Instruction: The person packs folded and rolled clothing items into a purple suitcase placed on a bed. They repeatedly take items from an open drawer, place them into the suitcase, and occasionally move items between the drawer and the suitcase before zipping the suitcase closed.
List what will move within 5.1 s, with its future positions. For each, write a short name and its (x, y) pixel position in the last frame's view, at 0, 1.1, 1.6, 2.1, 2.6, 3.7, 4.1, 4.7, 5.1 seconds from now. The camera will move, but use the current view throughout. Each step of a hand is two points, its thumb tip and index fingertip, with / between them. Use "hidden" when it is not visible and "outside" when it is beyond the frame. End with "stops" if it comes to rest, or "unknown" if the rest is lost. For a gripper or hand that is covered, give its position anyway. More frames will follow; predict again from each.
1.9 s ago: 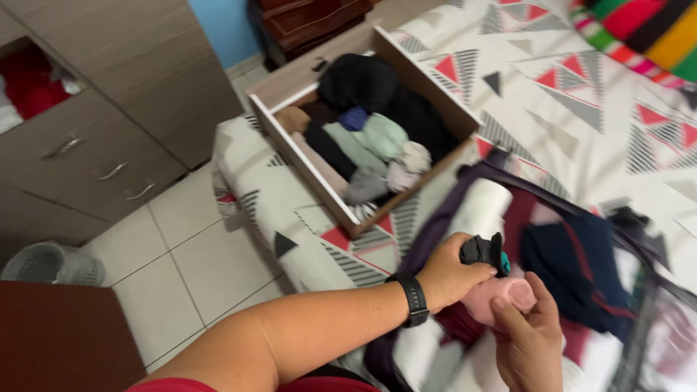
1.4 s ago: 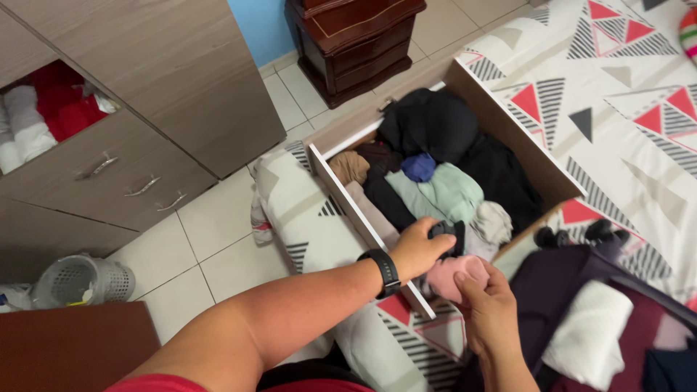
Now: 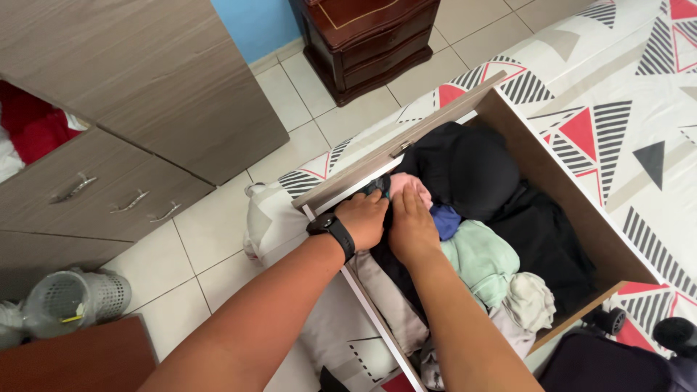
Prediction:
dark grey and teal rolled socks: (376, 189) (359, 188) stops
left hand: (378, 223)/(382, 208) outside outside outside outside outside outside outside outside
right hand: (396, 220)/(398, 190) outside outside outside outside outside outside outside outside

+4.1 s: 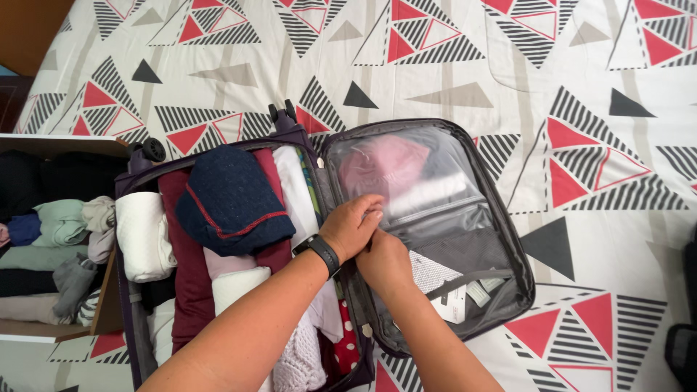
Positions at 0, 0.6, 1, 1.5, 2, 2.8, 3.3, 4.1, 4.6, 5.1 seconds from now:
black folded garment: hidden hidden hidden hidden hidden hidden (425, 216) (425, 224) (407, 264) (325, 279)
left hand: (378, 213)/(379, 198) (384, 299)/(393, 283) (388, 322)/(380, 312) (399, 352)/(377, 331) (397, 347)/(378, 330) (392, 211)/(399, 184) (391, 200)/(398, 173) (387, 227)/(391, 202) (405, 249)/(415, 260) (305, 288)/(316, 279)
right hand: (363, 242)/(366, 239) (394, 322)/(401, 312) (396, 314)/(400, 306) (456, 297)/(461, 298) (521, 270)/(531, 266) (398, 239)/(399, 222) (414, 251)/(411, 240) (449, 229)/(449, 214) (427, 318)/(407, 285) (378, 292)/(373, 275)

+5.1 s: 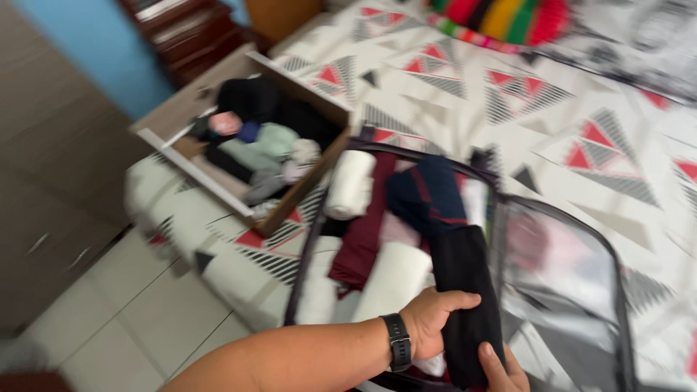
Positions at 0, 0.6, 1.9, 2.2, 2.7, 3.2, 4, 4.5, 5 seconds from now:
black folded garment: (467, 305) (324, 214) (245, 181) (243, 176) (220, 169) stops
white folded garment: (573, 291) (573, 291) (573, 291) (573, 291) (573, 291) (573, 291) (557, 282) (581, 327) (490, 274)
left hand: (474, 299)/(483, 298) (296, 180)/(302, 180) (235, 190)/(234, 178) (244, 166)/(245, 160) (372, 211)/(385, 180) (442, 307)/(457, 273) (445, 309)/(454, 280) (446, 306)/(453, 282) (456, 254)/(472, 276)
right hand: (486, 347)/(479, 331) (362, 248)/(371, 230) (260, 209)/(258, 189) (260, 197)/(261, 184) (374, 220)/(377, 197) (514, 308)/(516, 299) (511, 293)/(516, 293) (596, 346)/(600, 321) (539, 346)/(517, 327)

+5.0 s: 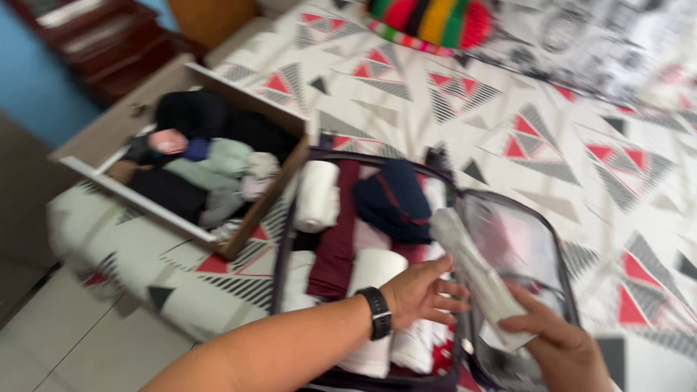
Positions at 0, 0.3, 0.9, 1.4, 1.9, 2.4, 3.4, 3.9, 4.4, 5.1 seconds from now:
white folded garment: (479, 278) (361, 241) (238, 181) (216, 183) (207, 179) (214, 189) (197, 168) stops
left hand: (446, 261)/(461, 280) (369, 221)/(374, 219) (223, 165)/(233, 168) (193, 173)/(190, 171) (205, 195)/(204, 172) (200, 198)/(200, 171) (235, 176)/(237, 177) (225, 170)/(222, 169) (207, 160)/(208, 164) (159, 155)/(161, 160)
right hand: (527, 340)/(507, 325) (409, 299)/(399, 265) (271, 211)/(270, 202) (247, 197)/(248, 187) (237, 214)/(225, 203) (239, 215)/(235, 198) (288, 253)/(287, 241) (306, 279)/(310, 273) (314, 286)/(318, 279) (289, 263)/(289, 253)

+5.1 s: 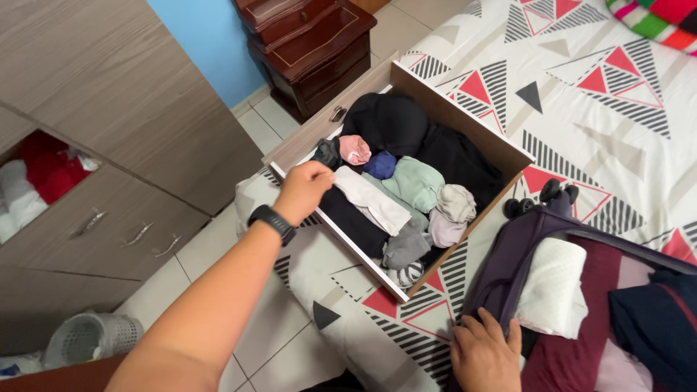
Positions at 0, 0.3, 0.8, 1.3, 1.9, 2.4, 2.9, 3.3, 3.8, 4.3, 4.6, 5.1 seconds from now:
left hand: (332, 176)/(331, 181) (357, 159)/(358, 163) (377, 186)/(378, 183) (377, 172)/(376, 176) (372, 146)/(372, 151) (273, 281)/(261, 266) (503, 309)/(502, 255) outside outside outside/(644, 387) outside/(648, 389) outside
right hand: (456, 339)/(457, 326) (460, 338)/(459, 322) (462, 354)/(466, 344) (466, 361)/(469, 353) (465, 354)/(469, 346) (461, 349)/(463, 331) outside outside outside outside outside outside

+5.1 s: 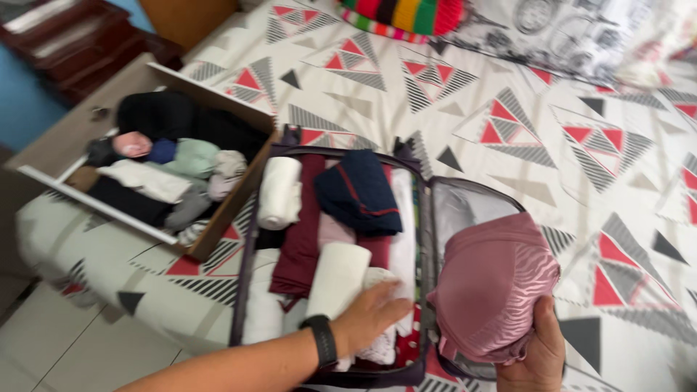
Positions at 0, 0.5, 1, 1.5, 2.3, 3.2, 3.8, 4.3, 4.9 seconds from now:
pink padded bra: (495, 285) (368, 252) (328, 215) (256, 195) (244, 190) (200, 116) (163, 94) (188, 111) (191, 113)
left hand: (405, 302)/(405, 284) (337, 245)/(356, 220) (254, 201)/(281, 184) (200, 177)/(232, 165) (174, 198)/(217, 218) (176, 120)/(190, 118) (156, 104)/(150, 89) (190, 121)/(185, 110) (191, 115)/(187, 107)
right hand: (547, 300)/(525, 278) (412, 277)/(411, 257) (375, 212)/(376, 199) (304, 200)/(308, 190) (258, 190)/(259, 174) (220, 117)/(232, 113) (184, 98)/(198, 93) (189, 112)/(195, 103) (192, 108)/(201, 102)

